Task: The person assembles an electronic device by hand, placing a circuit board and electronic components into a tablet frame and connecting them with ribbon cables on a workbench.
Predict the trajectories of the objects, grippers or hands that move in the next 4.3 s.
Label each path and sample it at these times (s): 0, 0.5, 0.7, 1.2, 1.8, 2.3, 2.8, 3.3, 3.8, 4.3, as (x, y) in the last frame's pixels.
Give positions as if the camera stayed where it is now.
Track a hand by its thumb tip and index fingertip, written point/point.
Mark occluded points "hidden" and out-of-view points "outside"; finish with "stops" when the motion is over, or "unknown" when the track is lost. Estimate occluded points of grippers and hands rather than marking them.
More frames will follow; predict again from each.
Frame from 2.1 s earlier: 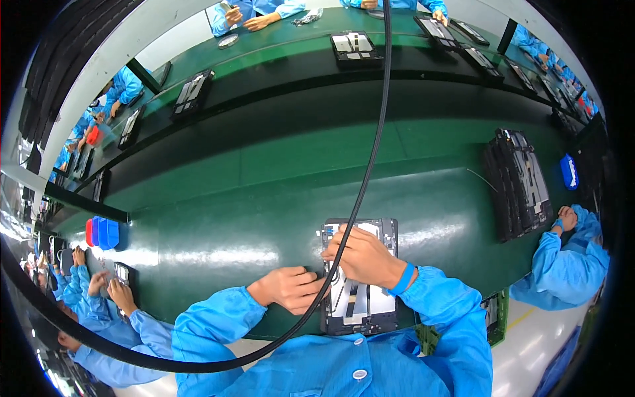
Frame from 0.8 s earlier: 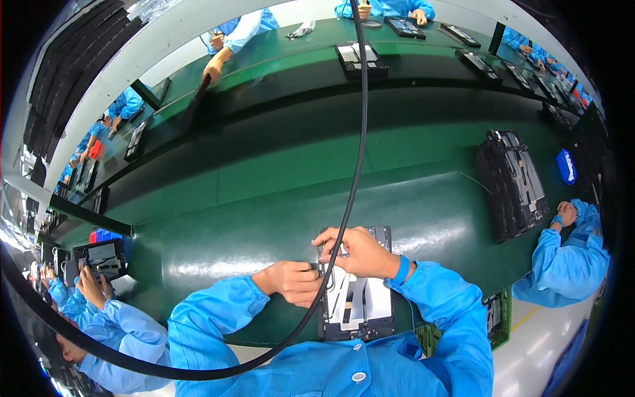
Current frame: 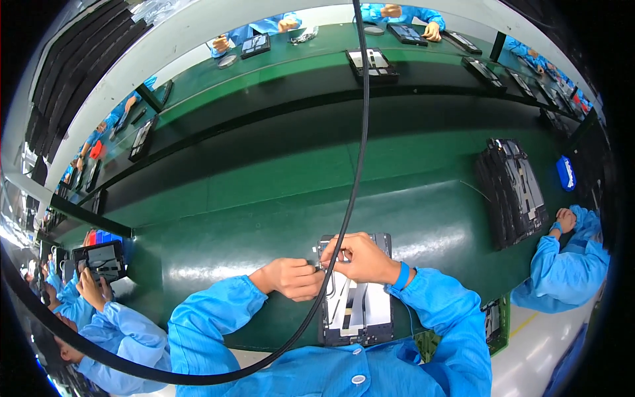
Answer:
open tablet frame with circuit board and ribbon cables: (356, 289) (354, 288) (352, 288) (350, 288) (351, 286) (341, 208) (291, 159) (278, 168) stops
open tablet frame with circuit board and ribbon cables: (519, 185) (519, 185) (519, 185) (519, 185) (519, 185) (514, 183) (501, 175) (358, 280) (350, 291) (354, 293)
left hand: (318, 288)/(318, 279) (317, 288)/(322, 279) (318, 289)/(324, 277) (319, 286)/(324, 279) (347, 342)/(363, 328) (340, 262)/(345, 242) (322, 223)/(322, 201) (332, 242)/(342, 221) (319, 253)/(334, 233) (320, 274)/(340, 236)
right hand: (329, 263)/(324, 259) (335, 266)/(325, 258) (336, 266)/(325, 259) (333, 264)/(328, 258) (439, 207)/(438, 199) (512, 212)/(538, 175) (478, 232)/(515, 185) (376, 305)/(390, 267) (345, 249)/(349, 238) (348, 250)/(354, 249)

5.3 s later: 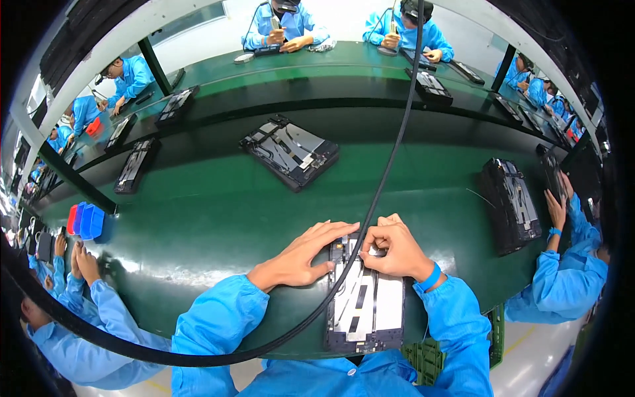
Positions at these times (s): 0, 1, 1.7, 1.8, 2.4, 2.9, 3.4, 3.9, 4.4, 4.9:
open tablet frame with circuit board and ribbon cables: (365, 292) (371, 280) (382, 275) (385, 274) (400, 270) (406, 270) (408, 267) (415, 266) stops
left hand: (331, 271)/(355, 227) (343, 271)/(354, 228) (340, 274)/(346, 266) (344, 277)/(347, 266) (359, 284)/(369, 269) (397, 309)/(404, 293) (396, 299)/(408, 278) (399, 299)/(408, 284) (404, 295)/(407, 285) (405, 291)/(411, 281)
right hand: (364, 257)/(369, 252) (377, 269)/(381, 264) (380, 268)/(384, 265) (381, 268)/(385, 265) (409, 263)/(413, 259) (421, 261)/(429, 260) (424, 263)/(432, 261) (422, 258)/(429, 257) (424, 258)/(428, 256) (409, 257)/(411, 250)

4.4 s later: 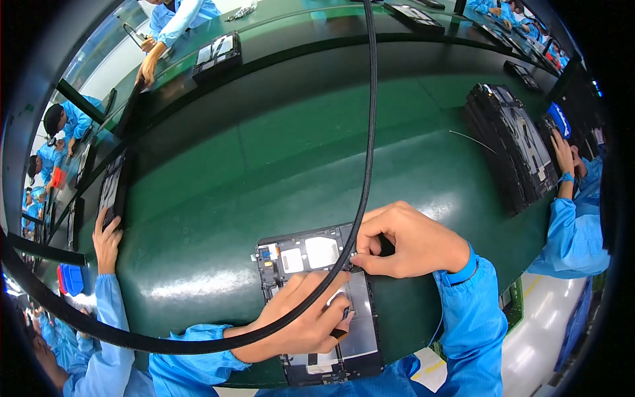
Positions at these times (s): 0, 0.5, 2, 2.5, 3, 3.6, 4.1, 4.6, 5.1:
open tablet frame with circuit board and ribbon cables: (319, 302) (317, 308) (247, 347) (241, 336) (251, 331) (257, 334) (272, 330) (273, 320) (262, 308)
left hand: (337, 314)/(336, 304) (337, 310)/(341, 299) (270, 356)/(272, 348) (281, 362)/(273, 355) (271, 336)/(268, 330) (269, 333)/(266, 327) (269, 325)/(268, 315) (270, 326)/(268, 314) (265, 315)/(264, 302)
right hand: (361, 264)/(369, 258) (337, 263)/(339, 252) (315, 351)/(301, 339) (309, 322)/(298, 322) (294, 306)/(284, 300) (287, 302)/(276, 300) (282, 295)/(274, 292) (275, 292)/(261, 286) (273, 288)/(264, 280)

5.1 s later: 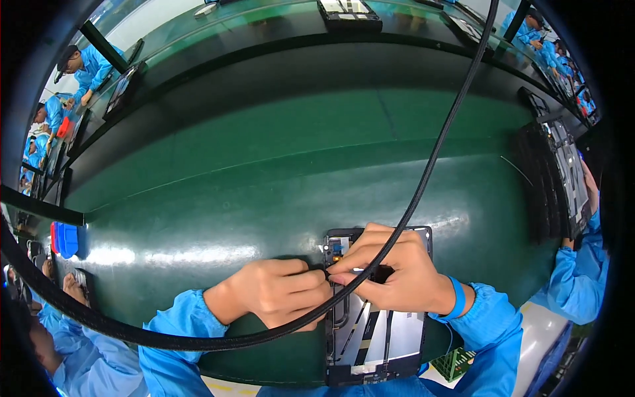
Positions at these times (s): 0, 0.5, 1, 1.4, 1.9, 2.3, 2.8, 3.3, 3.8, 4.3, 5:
open tablet frame with circuit board and ribbon cables: (378, 305) (380, 315) (400, 308) (394, 311) (419, 333) (391, 146) (323, 78) (299, 88) (204, 125) stops
open tablet frame with circuit board and ribbon cables: (566, 177) (566, 177) (566, 177) (566, 177) (566, 177) (566, 177) (563, 164) (563, 150) (422, 270) (393, 293) (394, 298)
left hand: (319, 305)/(324, 291) (320, 297)/(327, 279) (308, 273)/(318, 267) (306, 268)/(318, 265) (348, 356)/(373, 346) (334, 188)/(360, 159) (302, 144)/(317, 114) (326, 160)/(342, 133) (361, 252)/(374, 222) (344, 252)/(363, 208) (349, 280)/(371, 217)
right hand: (341, 277)/(335, 268) (346, 273)/(337, 261) (323, 255)/(321, 246) (323, 243)/(316, 236) (397, 172)/(401, 149) (453, 156)/(461, 136) (546, 164)/(571, 152) (553, 192)/(579, 157) (403, 325)/(457, 270) (386, 223)/(384, 205) (394, 227)/(397, 223)

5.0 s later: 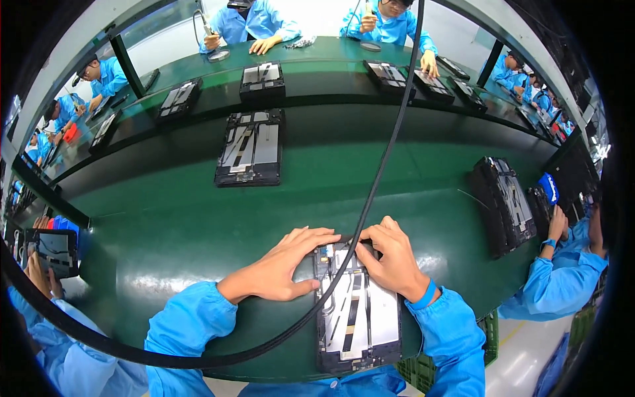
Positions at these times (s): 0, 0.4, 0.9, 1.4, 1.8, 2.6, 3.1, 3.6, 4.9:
left hand: (319, 289)/(336, 237) (314, 283)/(342, 235) (316, 281)/(348, 230) (317, 284)/(324, 265) (319, 290)/(322, 282) (321, 294)/(328, 274) (340, 298)/(351, 287) (374, 312)/(384, 283) (374, 307)/(374, 290)
right hand: (355, 246)/(357, 243) (355, 249)/(359, 246) (370, 274)/(373, 267) (373, 273)/(377, 266) (372, 274)/(377, 269) (376, 271)/(381, 267) (390, 259)/(392, 254) (391, 269)/(393, 261) (392, 261)/(393, 258)

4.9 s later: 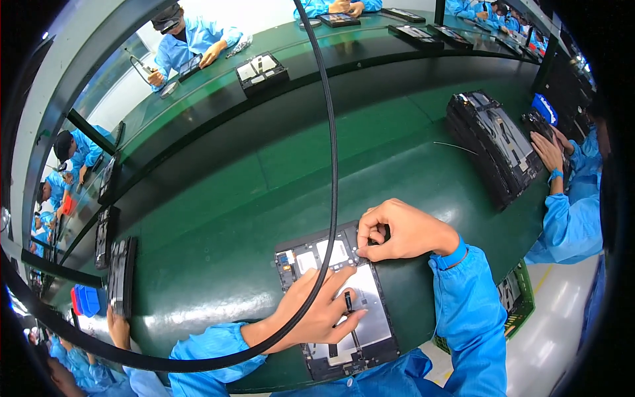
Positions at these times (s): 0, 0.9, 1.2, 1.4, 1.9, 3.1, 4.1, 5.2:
left hand: (357, 313)/(350, 296) (349, 304)/(347, 289) (350, 302)/(344, 287) (353, 301)/(341, 292) (357, 303)/(348, 291) (358, 310)/(347, 297) (359, 312)/(349, 299) (352, 317)/(345, 301)
right hand: (367, 258)/(369, 253) (344, 258)/(342, 247) (352, 259)/(342, 241) (363, 263)/(343, 230) (368, 266)/(346, 230) (365, 264)/(349, 232) (368, 264)/(349, 230) (359, 260)/(348, 231)

